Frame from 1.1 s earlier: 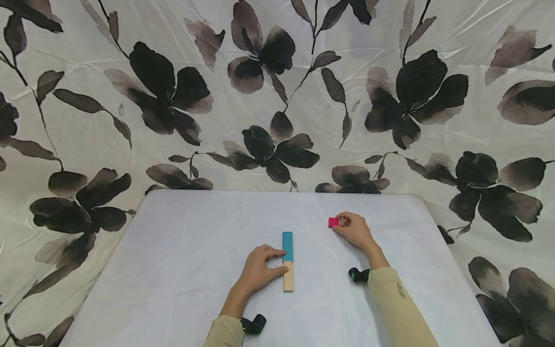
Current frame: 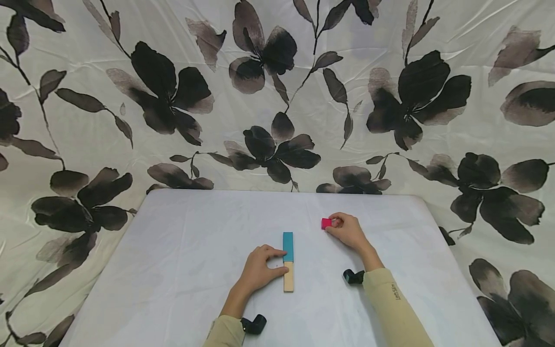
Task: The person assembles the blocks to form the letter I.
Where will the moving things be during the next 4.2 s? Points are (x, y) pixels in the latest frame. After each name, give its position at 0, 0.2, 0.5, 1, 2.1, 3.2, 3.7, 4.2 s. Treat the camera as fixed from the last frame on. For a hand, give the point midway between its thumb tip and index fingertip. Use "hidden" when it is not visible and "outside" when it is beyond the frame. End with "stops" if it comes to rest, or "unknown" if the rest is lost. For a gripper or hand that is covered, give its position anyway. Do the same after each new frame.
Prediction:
small red cube block: (326, 224) (325, 223) (322, 222) (316, 222) (293, 220) (290, 222) stops
right hand: (319, 222) (317, 222) (314, 222) (308, 221) (286, 220) (282, 222) stops

